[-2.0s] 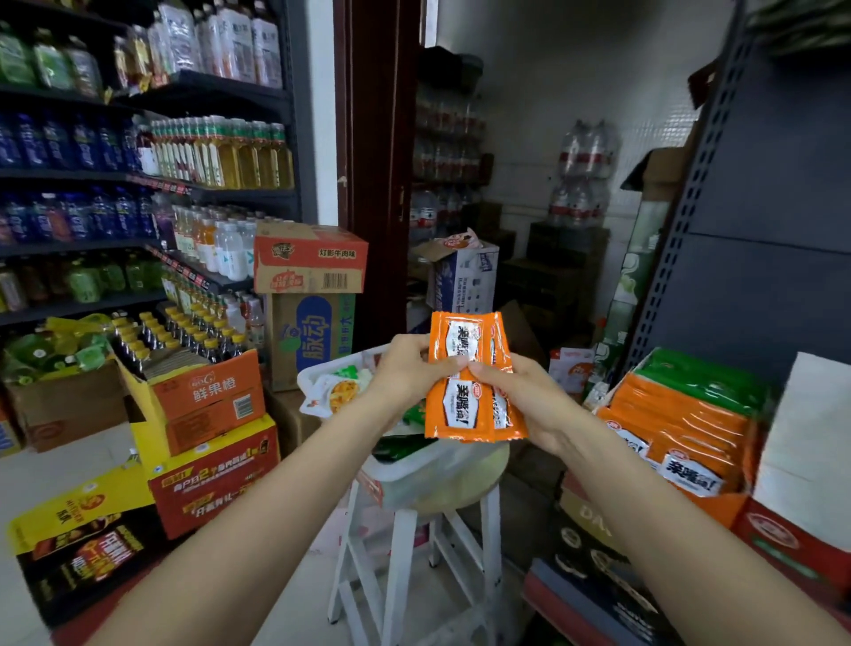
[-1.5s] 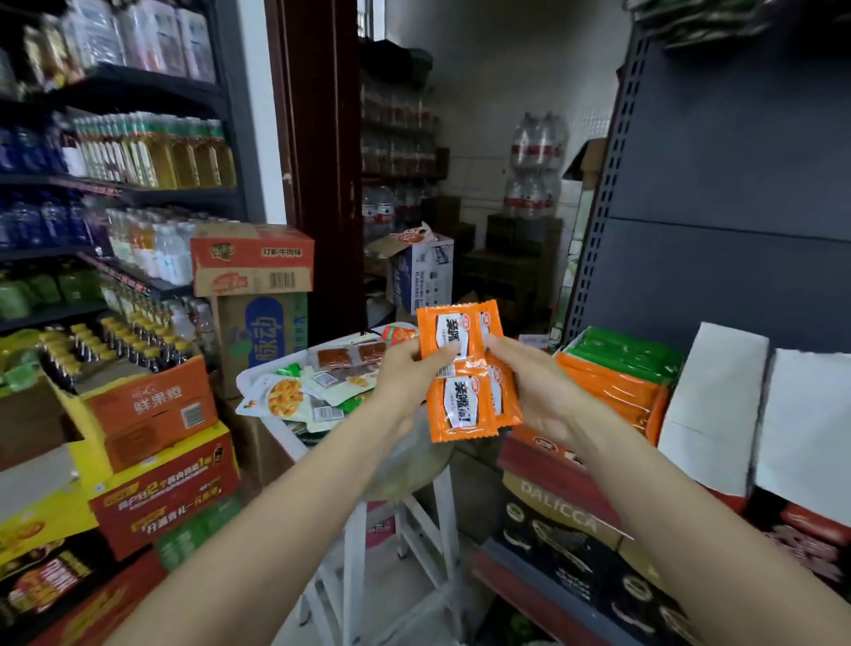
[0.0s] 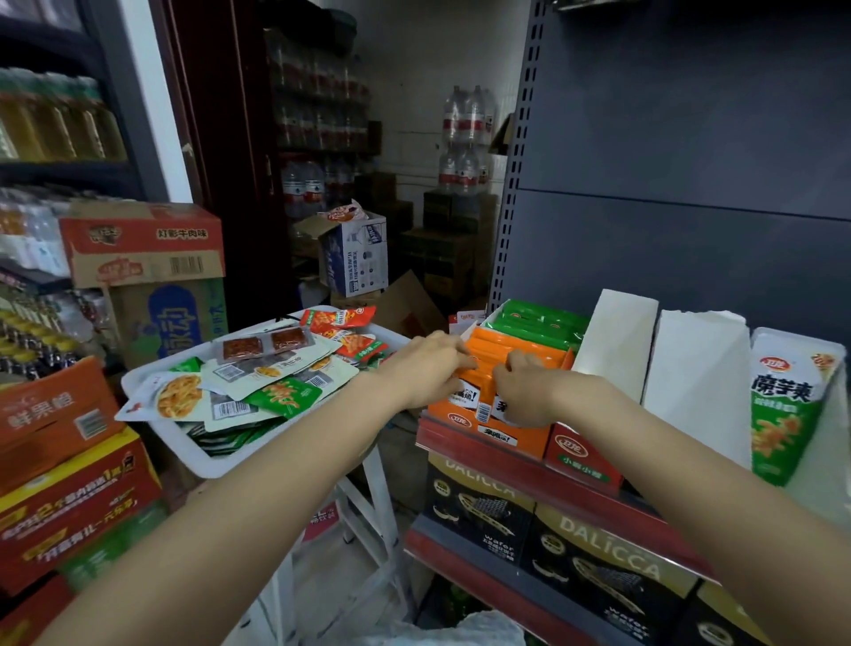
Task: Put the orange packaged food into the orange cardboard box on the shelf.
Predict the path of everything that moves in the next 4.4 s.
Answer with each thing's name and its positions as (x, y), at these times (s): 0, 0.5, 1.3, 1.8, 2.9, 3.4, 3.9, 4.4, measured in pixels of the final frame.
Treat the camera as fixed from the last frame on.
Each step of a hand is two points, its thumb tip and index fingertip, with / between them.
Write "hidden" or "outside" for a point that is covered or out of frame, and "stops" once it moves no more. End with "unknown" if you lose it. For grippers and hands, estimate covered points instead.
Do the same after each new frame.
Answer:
bunch of orange snack packets: hidden hidden hidden hidden (413, 325) (506, 349) (501, 344) (485, 351)
left hand: (461, 378)/(476, 359) (256, 363)/(264, 351) (271, 350)/(254, 339) (269, 353)/(234, 320) (390, 344)/(396, 339) (476, 339)/(461, 316) (463, 323)/(466, 324) (456, 325)/(455, 321)
right hand: (509, 405)/(499, 381) (319, 366)/(317, 336) (290, 378)/(311, 359) (289, 381)/(305, 359) (438, 319)/(432, 323) (530, 356)/(548, 332) (523, 357)/(529, 325) (494, 352)/(512, 315)

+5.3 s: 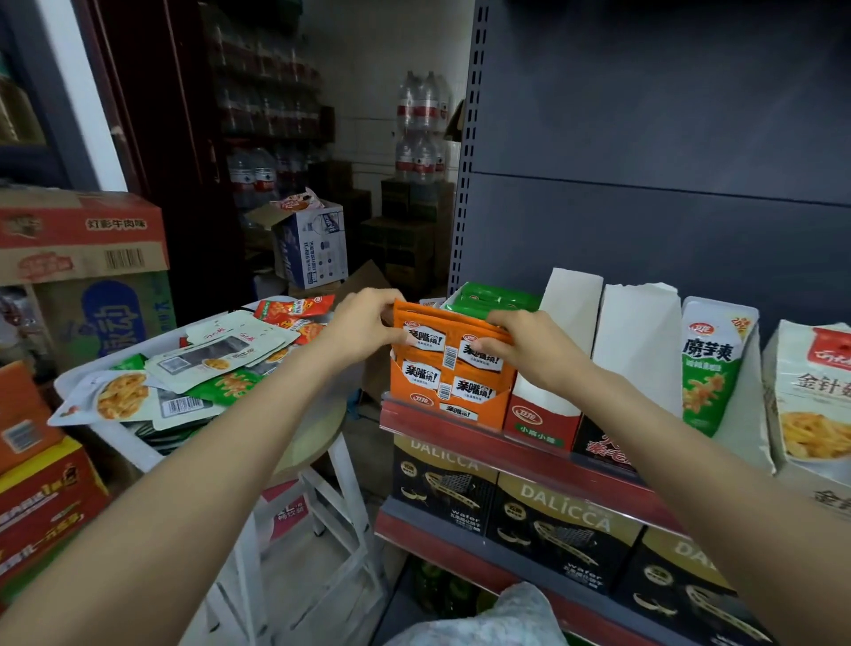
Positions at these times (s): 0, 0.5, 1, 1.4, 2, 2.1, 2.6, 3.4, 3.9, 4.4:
bunch of orange snack packets: (451, 344) (449, 341) (444, 343) (461, 321) (448, 326) (450, 332) (459, 343) (452, 345) (450, 355) (458, 363)
left hand: (417, 338)/(409, 327) (412, 327)/(406, 316) (407, 333)/(404, 325) (428, 341)/(411, 337) (420, 365)/(435, 348) (419, 361)/(435, 349) (423, 357)/(431, 348) (421, 357)/(433, 338) (414, 364)/(432, 323) (414, 363)/(423, 345)
right hand: (465, 339)/(481, 341) (467, 334)/(487, 348) (466, 335)/(489, 354) (477, 308)/(484, 313) (468, 323)/(475, 342) (469, 334)/(479, 350) (474, 344)/(495, 344) (450, 340)/(439, 325) (434, 344)/(440, 361) (462, 362)/(459, 362)

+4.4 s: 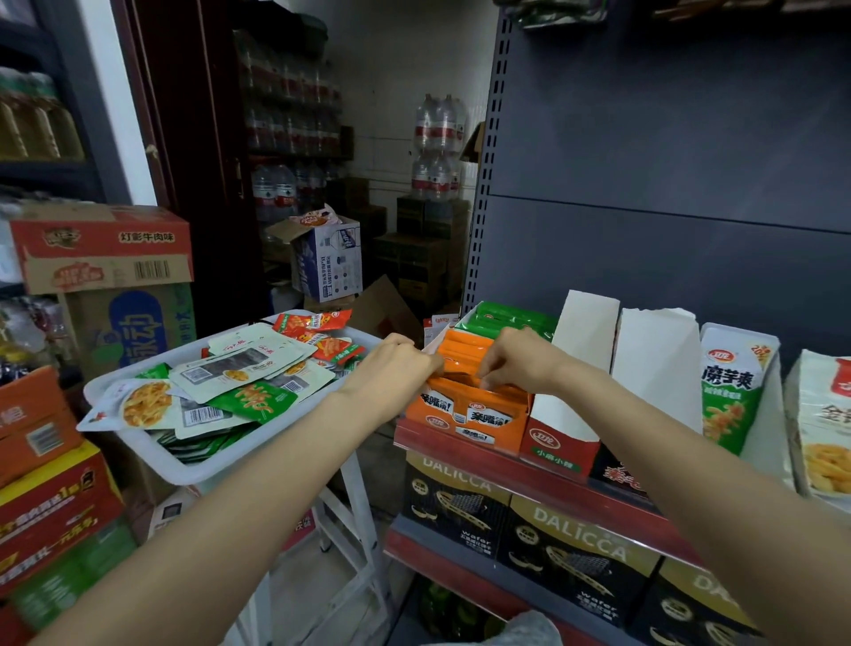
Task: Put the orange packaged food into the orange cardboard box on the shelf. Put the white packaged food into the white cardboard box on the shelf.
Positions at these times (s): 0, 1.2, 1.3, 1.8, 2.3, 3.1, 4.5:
bunch of white enoki mushroom packets: hidden (246, 352) (245, 353) (234, 332) (295, 337) outside outside
left hand: (430, 381)/(439, 364) (248, 383)/(223, 354) (252, 388)/(219, 368) (169, 364)/(210, 323) (239, 339)/(209, 314) (783, 367)/(753, 321) (838, 378)/(834, 349)
right hand: (477, 382)/(474, 381) (276, 368)/(284, 333) (289, 363)/(289, 337) (278, 333)/(294, 324) (310, 335)/(319, 324) outside outside

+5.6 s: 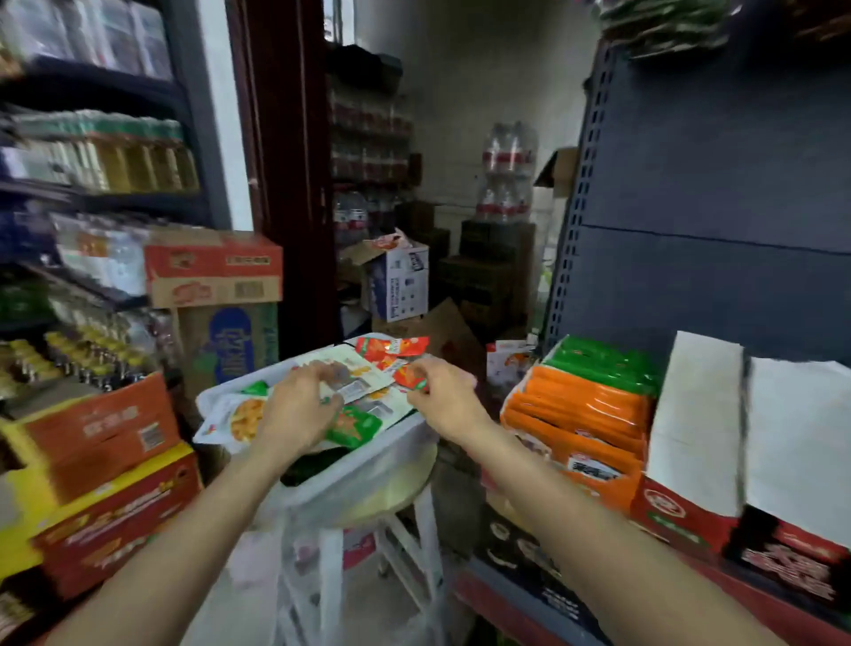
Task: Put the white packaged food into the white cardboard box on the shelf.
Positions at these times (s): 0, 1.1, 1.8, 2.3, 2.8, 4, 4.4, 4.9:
bunch of white enoki mushroom packets: (346, 373) (333, 373) (336, 360) (313, 377) (309, 363) outside outside outside
left hand: (341, 395)/(336, 372) (313, 414)/(311, 396) (317, 357)/(324, 376) (296, 363)/(309, 368) (277, 346)/(295, 343) outside outside outside
right hand: (411, 389)/(409, 367) (352, 390)/(375, 383) (387, 358)/(389, 357) (358, 404)/(347, 398) (394, 363)/(376, 338) outside outside outside

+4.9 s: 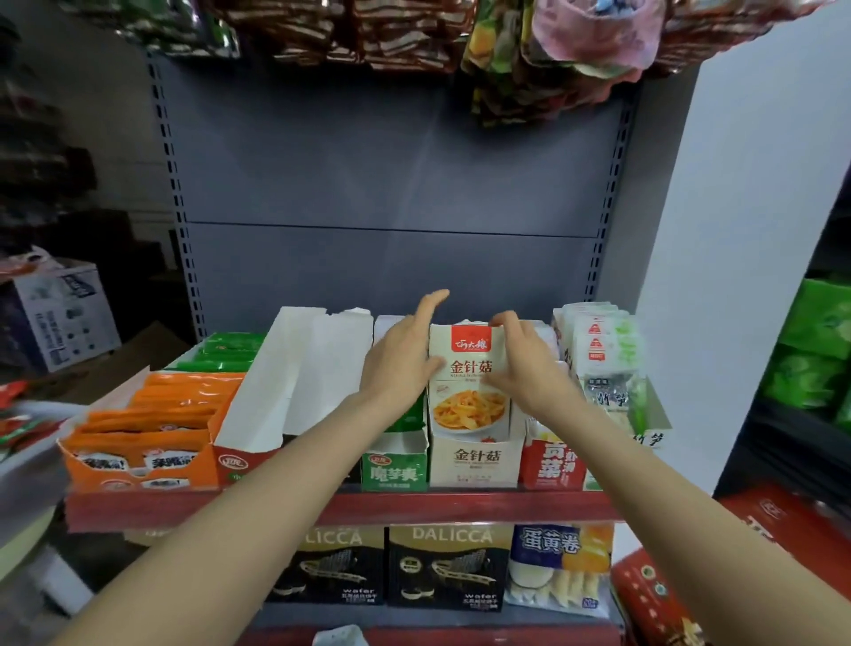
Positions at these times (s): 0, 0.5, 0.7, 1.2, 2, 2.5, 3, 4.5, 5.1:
bunch of white enoki mushroom packets: (468, 381) (465, 383) (468, 411) stops
bunch of white enoki mushroom packets: hidden hidden hidden hidden outside outside outside (326, 333) (491, 341)
left hand: (444, 355)/(443, 294) (444, 347)/(444, 304) (402, 338)/(408, 319) outside outside outside outside (298, 330)/(304, 319) (452, 347)/(440, 328)
right hand: (483, 374)/(488, 320) (485, 358)/(481, 319) (438, 342)/(434, 322) outside outside outside outside (379, 331)/(375, 315) (504, 332)/(508, 313)

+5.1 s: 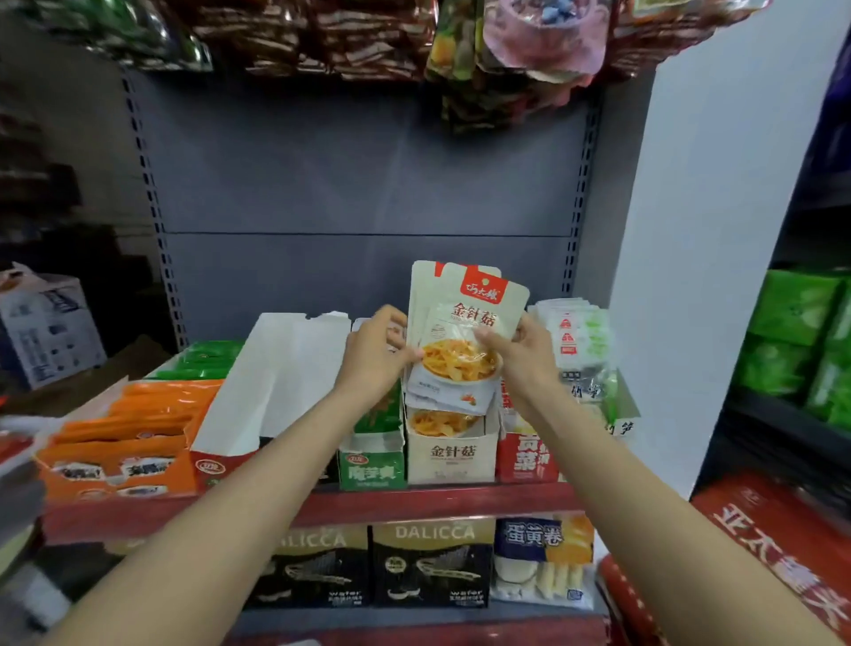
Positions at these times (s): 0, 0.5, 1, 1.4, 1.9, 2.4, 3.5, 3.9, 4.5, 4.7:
bunch of white enoki mushroom packets: (461, 338) (446, 375) (434, 390) stops
bunch of white enoki mushroom packets: hidden hidden hidden outside outside outside outside outside (132, 311) (269, 317)
left hand: (426, 346)/(414, 328) (432, 360)/(409, 295) (389, 345)/(393, 326) outside outside outside outside outside (73, 299)/(98, 281) (213, 317)/(188, 293)
right hand: (476, 330)/(480, 312) (451, 380)/(471, 298) (429, 348)/(425, 321) (94, 427)/(78, 404) outside outside outside outside (137, 385)/(110, 314) (288, 339)/(253, 310)

